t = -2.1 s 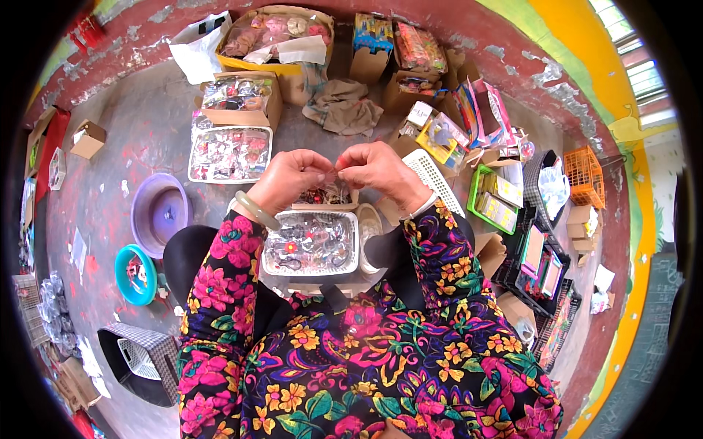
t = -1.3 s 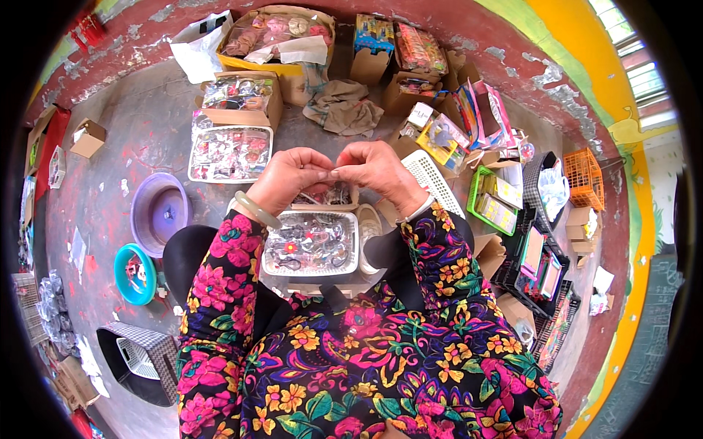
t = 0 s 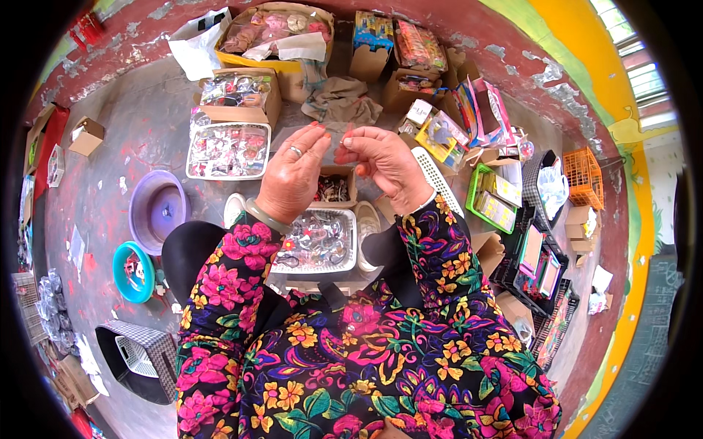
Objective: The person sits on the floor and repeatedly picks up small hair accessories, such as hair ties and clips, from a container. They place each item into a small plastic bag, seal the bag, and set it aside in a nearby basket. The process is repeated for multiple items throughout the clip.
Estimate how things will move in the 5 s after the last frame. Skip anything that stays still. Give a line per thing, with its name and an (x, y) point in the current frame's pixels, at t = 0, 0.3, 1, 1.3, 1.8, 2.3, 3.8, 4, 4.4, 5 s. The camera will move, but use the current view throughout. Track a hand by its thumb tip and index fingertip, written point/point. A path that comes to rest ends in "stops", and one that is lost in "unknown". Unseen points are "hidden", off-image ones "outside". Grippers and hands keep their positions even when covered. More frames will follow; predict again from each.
small clear plastic bag with red strip: (334, 137) (338, 136) (324, 145) (320, 149) (317, 143) (322, 146) (337, 146) (330, 158) (335, 153) (319, 140)
left hand: (314, 156)/(327, 138) (316, 150)/(320, 139) (314, 143)/(331, 140) (308, 136)/(328, 132) (307, 135)/(327, 135) (316, 138)/(328, 139) (329, 150)/(335, 136) (324, 151)/(329, 135) (331, 165)/(338, 156) (320, 149)/(319, 144)
right hand: (352, 136)/(345, 140) (360, 132)/(358, 136) (341, 152)/(338, 138) (335, 151)/(330, 135) (331, 155)/(324, 143) (329, 156)/(330, 148) (330, 169)/(329, 164) (334, 162)/(327, 157) (341, 170)/(328, 162) (327, 158)/(311, 148)

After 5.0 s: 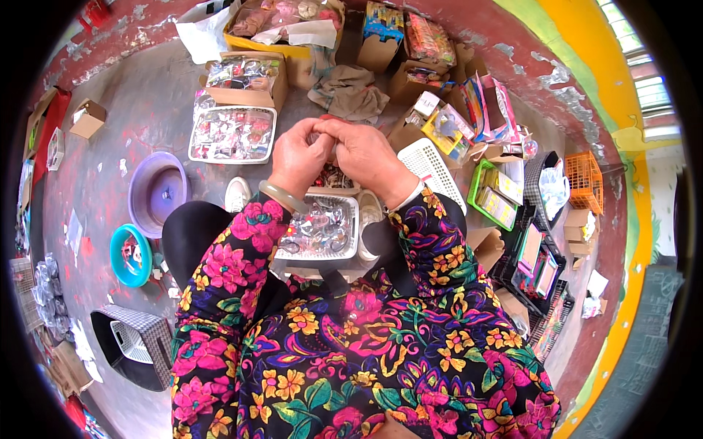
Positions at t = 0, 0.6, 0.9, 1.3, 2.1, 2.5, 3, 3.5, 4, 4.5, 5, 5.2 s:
small clear plastic bag with red strip: (327, 123) (269, 121) (263, 132) (270, 149) (271, 124) (281, 125) (297, 127) (308, 134) (317, 140) (323, 143) (320, 137) (318, 139)
black hair tie with red and green cherry beads: hidden hidden hidden hidden (317, 151) (354, 102) (351, 101) (335, 109) (318, 115) (329, 121) (334, 108) (319, 111)
left hand: (327, 132)/(326, 127) (263, 123)/(275, 114) (247, 137)/(263, 131) (249, 146)/(270, 138) (260, 121)/(274, 118) (271, 121)/(284, 120) (289, 124)/(301, 123) (305, 128)/(314, 129) (312, 128)/(320, 128) (315, 130)/(327, 126) (310, 136)/(322, 130) (305, 132)/(319, 129)
right hand: (335, 141)/(319, 130) (342, 109)/(332, 108) (336, 174)/(334, 174) (330, 191)/(328, 191) (323, 138)/(323, 143) (362, 97)/(357, 95) (360, 104)/(352, 90) (340, 117)/(340, 109) (334, 126)/(333, 117) (343, 130)/(341, 121) (342, 122)/(343, 111) (328, 127)/(328, 116)

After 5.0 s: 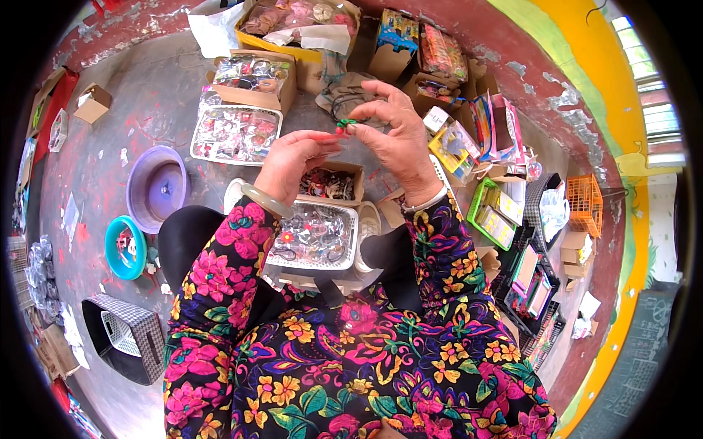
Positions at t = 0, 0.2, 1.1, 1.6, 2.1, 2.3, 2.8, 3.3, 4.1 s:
small clear plastic bag with red strip: (330, 145) (328, 146) (326, 142) (328, 136) (331, 147) (332, 148) (331, 148) (332, 152) (333, 161)
black hair tie with red and green cherry beads: (347, 116) (332, 118) (333, 166) (341, 141) (330, 126) (334, 122) (337, 119) (332, 126) (337, 150)
left hand: (319, 142)/(333, 137) (315, 138)/(330, 137) (317, 139)/(320, 119) (325, 142)/(322, 117) (324, 143)/(324, 138) (322, 137)/(325, 137) (326, 135)/(331, 134) (324, 134)/(332, 129) (328, 135)/(340, 134)
right hand: (354, 132)/(356, 120) (340, 136)/(342, 124) (354, 171)/(347, 163) (355, 144)/(348, 137) (341, 138)/(340, 126) (345, 135)/(343, 125) (349, 132)/(347, 122) (348, 137)/(345, 127) (353, 144)/(349, 133)

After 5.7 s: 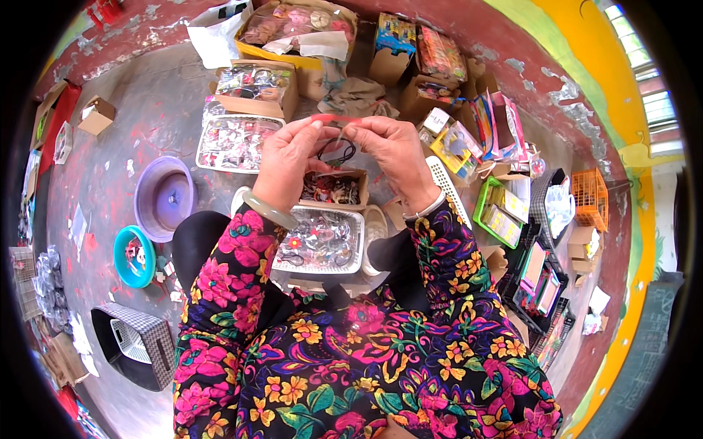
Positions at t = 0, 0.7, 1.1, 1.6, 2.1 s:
small clear plastic bag with red strip: (334, 140) (356, 131) (344, 137) (343, 139) (342, 153)
black hair tie with red and green cherry beads: (335, 153) (352, 143) (343, 150) (344, 152) (344, 163)
left hand: (315, 122)/(329, 116) (349, 164)/(353, 155) (329, 131)/(338, 123) (322, 127)/(337, 122) (332, 139)/(346, 133)
right hand: (353, 131)/(348, 129) (378, 113)/(366, 115) (357, 124)/(347, 125) (364, 120)/(359, 123) (357, 132)/(352, 124)

